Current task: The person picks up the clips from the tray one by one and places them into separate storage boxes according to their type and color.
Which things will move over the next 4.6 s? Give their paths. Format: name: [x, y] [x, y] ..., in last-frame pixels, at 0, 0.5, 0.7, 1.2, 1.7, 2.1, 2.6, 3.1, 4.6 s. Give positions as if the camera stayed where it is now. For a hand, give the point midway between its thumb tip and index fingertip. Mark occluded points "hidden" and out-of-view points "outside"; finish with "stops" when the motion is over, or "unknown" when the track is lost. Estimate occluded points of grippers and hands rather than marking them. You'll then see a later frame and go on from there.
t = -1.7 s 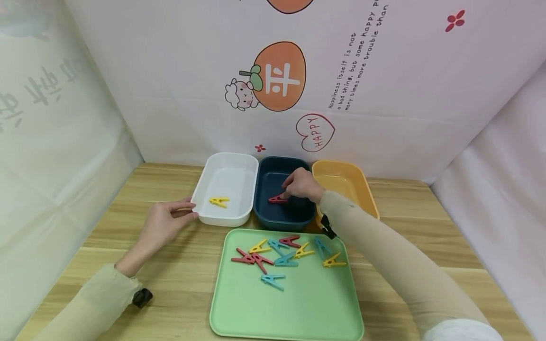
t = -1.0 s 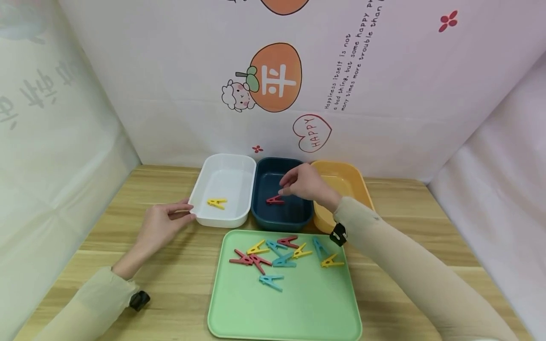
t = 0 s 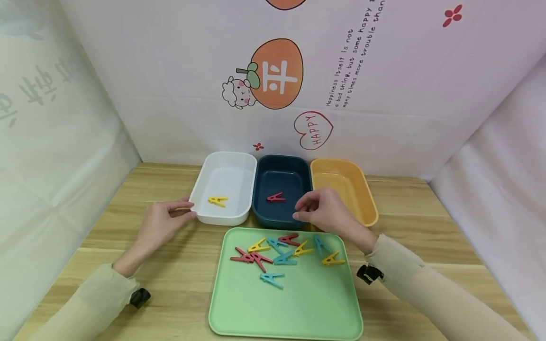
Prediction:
light blue clothespin: [284, 259] [284, 259] [284, 259] [284, 259] [284, 259] [284, 259] [284, 264] [289, 269] [304, 274]
right hand: [301, 215] [303, 230] [306, 235] [310, 246] [309, 257] [299, 256] [292, 272] [299, 275] [314, 275]

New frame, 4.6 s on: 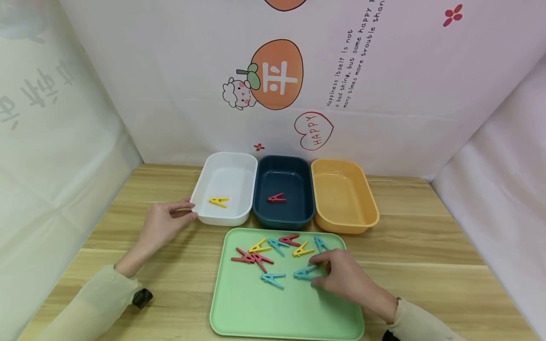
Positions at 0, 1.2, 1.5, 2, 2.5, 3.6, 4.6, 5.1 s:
light blue clothespin: [305, 275] [313, 248] [320, 232] [337, 204] [341, 193] [331, 198] stops
right hand: [314, 275] [324, 249] [332, 233] [349, 205] [352, 191] [341, 197] [346, 199] [343, 228]

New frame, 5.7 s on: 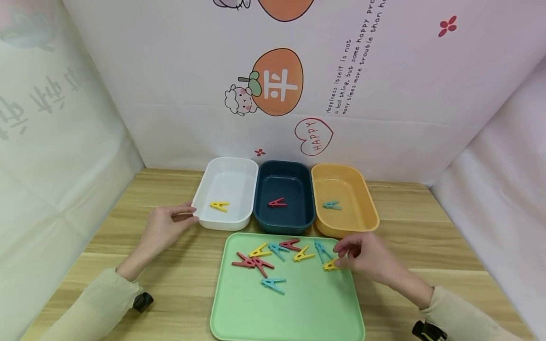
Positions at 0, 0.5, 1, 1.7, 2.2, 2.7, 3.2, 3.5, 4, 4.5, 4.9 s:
yellow clothespin: [332, 266] [334, 266] [326, 274] [318, 278] [314, 280] [313, 279] [316, 280] [316, 278] [315, 277] stops
right hand: [339, 259] [340, 270] [334, 279] [326, 281] [325, 282] [325, 282] [327, 280] [326, 278] [325, 279] [326, 278] [328, 274]

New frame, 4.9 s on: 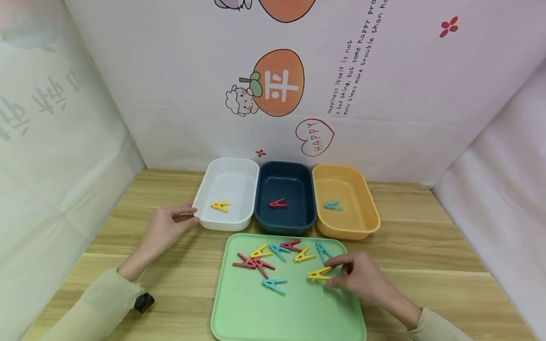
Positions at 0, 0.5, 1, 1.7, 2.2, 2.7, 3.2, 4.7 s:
yellow clothespin: [318, 275] [320, 265] [316, 251] [307, 226] [294, 213] [271, 200] [255, 190] [224, 187]
right hand: [329, 275] [331, 264] [329, 252] [320, 228] [306, 213] [284, 200] [265, 191] [232, 185]

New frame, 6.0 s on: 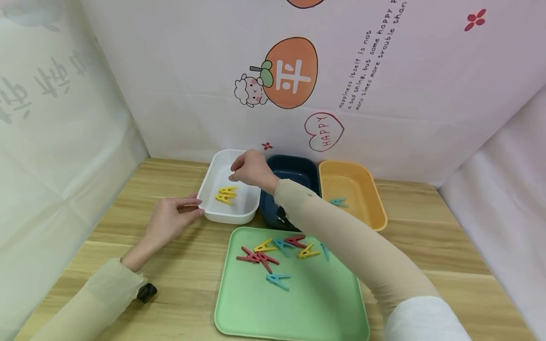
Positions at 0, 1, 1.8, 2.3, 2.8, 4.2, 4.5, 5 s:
light blue clothespin: [277, 279] [277, 279] [277, 279] [277, 279] [279, 280] [290, 279] stops
right hand: [235, 176] [297, 218] [311, 259] [297, 274] [289, 281] [299, 283] stops

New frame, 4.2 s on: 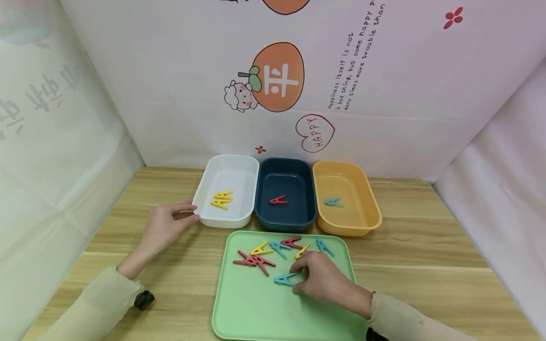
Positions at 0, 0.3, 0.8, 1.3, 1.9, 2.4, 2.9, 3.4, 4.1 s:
light blue clothespin: [285, 279] [286, 279] [288, 279] [290, 280] [291, 282] [291, 280] [291, 281] [296, 279] [305, 267]
right hand: [294, 283] [295, 284] [298, 285] [300, 285] [301, 283] [301, 280] [301, 281] [306, 278] [316, 267]

